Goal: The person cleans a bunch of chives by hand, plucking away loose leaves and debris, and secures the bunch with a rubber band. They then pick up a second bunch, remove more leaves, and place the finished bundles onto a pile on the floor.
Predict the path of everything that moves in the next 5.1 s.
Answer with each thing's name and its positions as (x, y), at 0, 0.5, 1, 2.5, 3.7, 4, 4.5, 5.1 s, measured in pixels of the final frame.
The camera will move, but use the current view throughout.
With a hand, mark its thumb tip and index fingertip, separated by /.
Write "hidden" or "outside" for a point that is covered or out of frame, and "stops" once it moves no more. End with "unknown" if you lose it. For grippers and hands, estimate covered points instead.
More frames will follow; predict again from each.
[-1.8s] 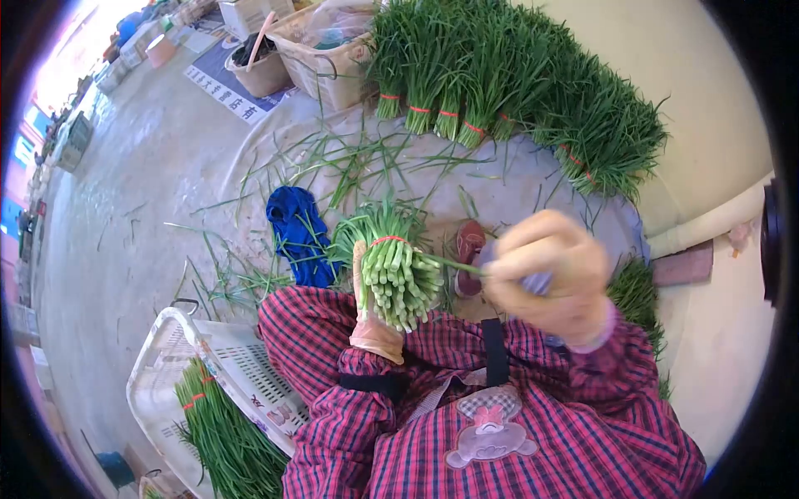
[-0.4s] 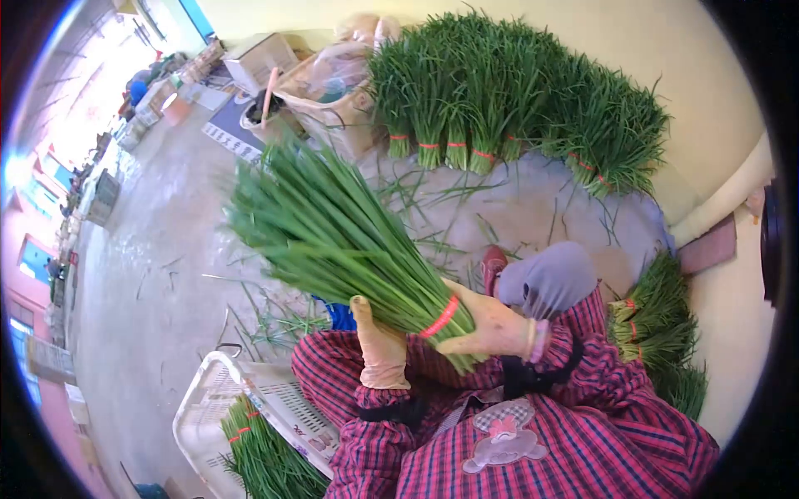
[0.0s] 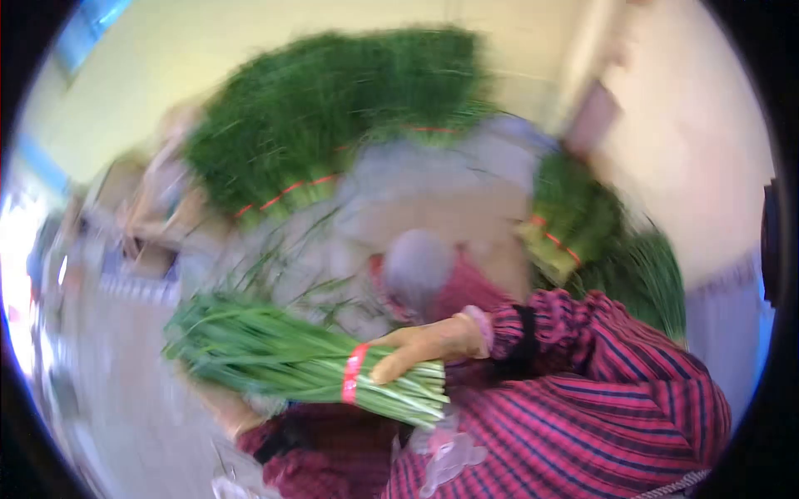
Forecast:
trimmed chive bunch with red band: (306, 358) (554, 136) (591, 223) (513, 166) stops
chive bunch with red band: (276, 152) (276, 152) (276, 152) (276, 152) (245, 161) (265, 193) (302, 245) (305, 253)
chive bunch with red band: (297, 143) (297, 143) (297, 143) (297, 143) (288, 149) (267, 190) (287, 182) (287, 182)
chive bunch with red band: (249, 165) (249, 165) (249, 165) (249, 165) (249, 165) (249, 165) (249, 165) (270, 161)
left hand: (183, 360)/(195, 334) (216, 355)/(234, 336) (226, 351)/(240, 337) (261, 252)/(262, 251) (287, 197)/(279, 194) (313, 243)/(312, 242) (339, 250)/(355, 258) (344, 262)/(359, 265)
right hand: (383, 381)/(362, 380) (588, 186)/(577, 179) (561, 243)/(583, 245) (360, 198)/(364, 201) (308, 188)/(316, 172) (314, 208)/(305, 193) (294, 194)/(299, 172) (286, 198)/(293, 183)

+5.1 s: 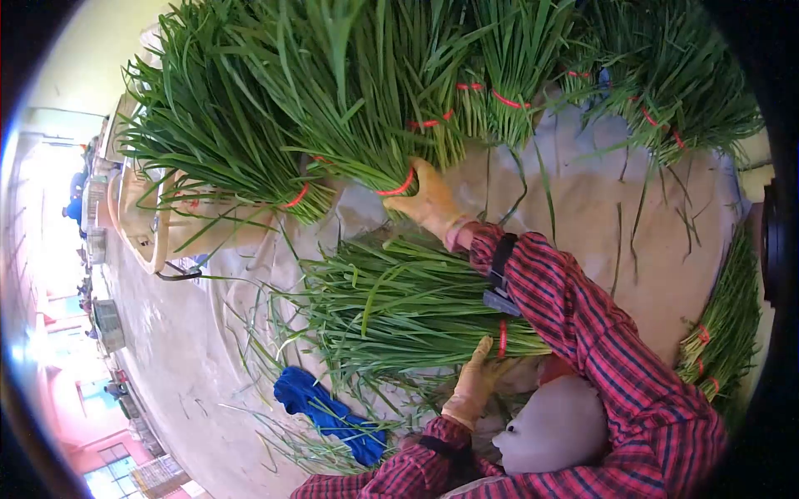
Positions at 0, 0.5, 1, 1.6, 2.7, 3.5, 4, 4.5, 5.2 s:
chive bunch with red band: (350, 112) (389, 276) (428, 323) (439, 337) (429, 327) (429, 327) (429, 327) (429, 327) hidden
chive bunch with red band: (518, 50) (518, 50) (517, 39) (439, 243) (456, 201) stops
chive bunch with red band: (422, 69) (422, 69) (422, 69) (422, 69) (417, 68) (465, 253) stops
chive bunch with red band: hidden hidden hidden hidden hidden (686, 74) (678, 75) (761, 187) (447, 324)
left hand: (480, 345)/(499, 340) (476, 350)/(494, 342) (482, 362)/(490, 356) (476, 355)/(485, 343) (481, 376)/(489, 357) (462, 351)/(478, 345) (462, 354)/(478, 350) (489, 392)/(488, 377) (411, 342)/(427, 323)
right hand: (388, 203)/(404, 161) (522, 347)/(503, 274) (500, 104)/(522, 84) (562, 266)/(563, 204) (419, 136)/(444, 110) (590, 232)/(587, 207) (640, 109)/(660, 107) (680, 287)/(662, 228) (647, 189)/(648, 179)

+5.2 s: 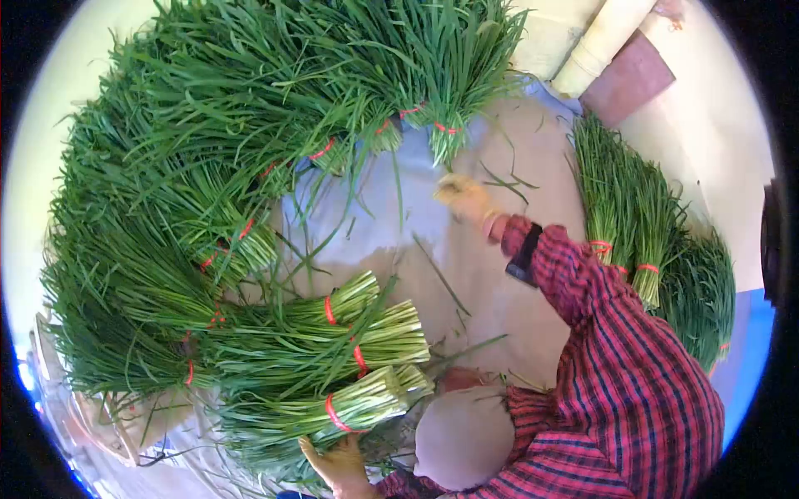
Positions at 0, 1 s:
chive bunch with red band: (462, 75) (415, 169)
right hand: (433, 198)/(434, 187) (442, 265)/(436, 227)

